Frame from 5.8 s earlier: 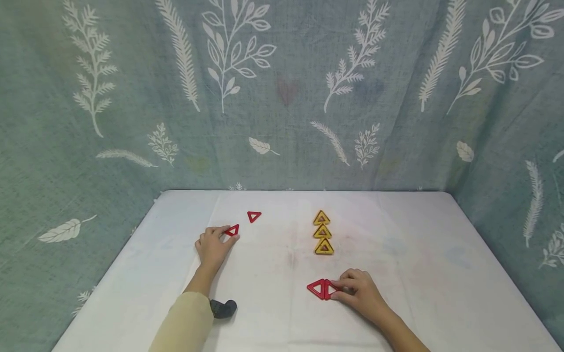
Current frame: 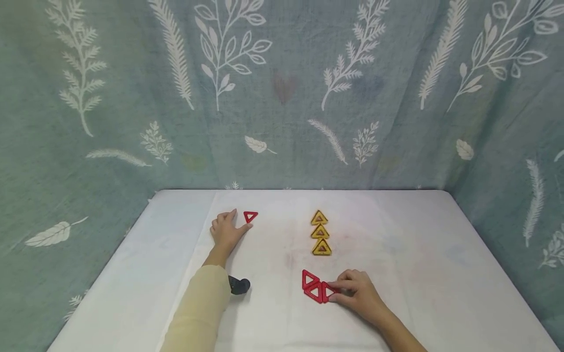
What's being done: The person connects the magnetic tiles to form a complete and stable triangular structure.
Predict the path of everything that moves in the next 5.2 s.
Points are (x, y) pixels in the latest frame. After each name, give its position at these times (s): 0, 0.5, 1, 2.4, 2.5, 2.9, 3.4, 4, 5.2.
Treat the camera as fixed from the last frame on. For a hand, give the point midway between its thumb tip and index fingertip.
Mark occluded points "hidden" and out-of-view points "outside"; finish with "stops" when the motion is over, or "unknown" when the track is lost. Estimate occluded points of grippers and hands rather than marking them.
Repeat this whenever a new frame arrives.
red and yellow triangular magnetic tile: (250, 216) (252, 217) (255, 225) (263, 243) (263, 244) (267, 257) (277, 276) (293, 292) (307, 294)
left hand: (233, 216) (240, 217) (242, 224) (256, 240) (256, 243) (261, 256) (272, 273) (286, 286) (299, 293)

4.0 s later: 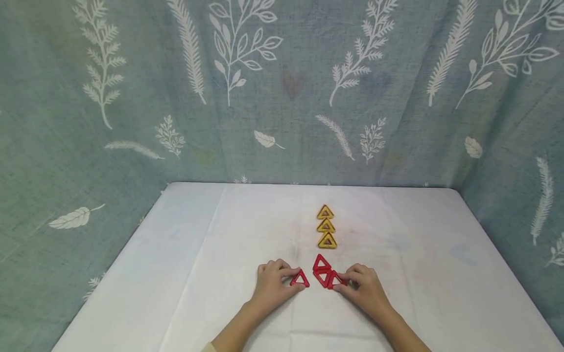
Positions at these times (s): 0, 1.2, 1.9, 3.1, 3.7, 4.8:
red and yellow triangular magnetic tile: (300, 280) (313, 283) (318, 294) (327, 291) (325, 291) (321, 289)
left hand: (292, 276) (305, 282) (304, 268) (304, 269) (305, 267) (310, 270)
right hand: (325, 282) (324, 282) (326, 281) (332, 272) (328, 270) (322, 273)

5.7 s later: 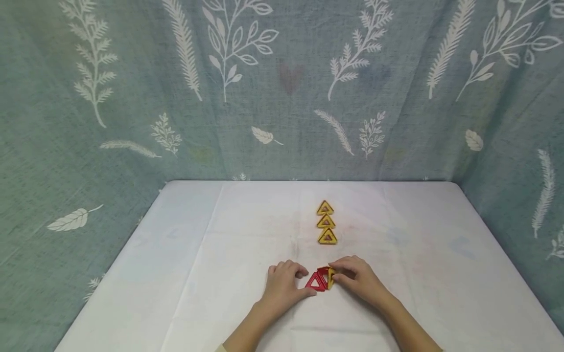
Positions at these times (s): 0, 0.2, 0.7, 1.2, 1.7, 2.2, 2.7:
red and yellow triangular magnetic tile: (331, 278) (329, 279) (330, 281) (328, 281) (328, 275) (329, 264) (329, 255)
red and yellow triangular magnetic tile: (315, 283) (312, 280) (313, 277) (322, 276) (323, 271) hidden hidden
left hand: (302, 282) (299, 281) (301, 274) (310, 277) (311, 276) (312, 265) (311, 256)
right hand: (320, 269) (320, 275) (323, 279) (323, 282) (323, 277) (325, 267) (323, 258)

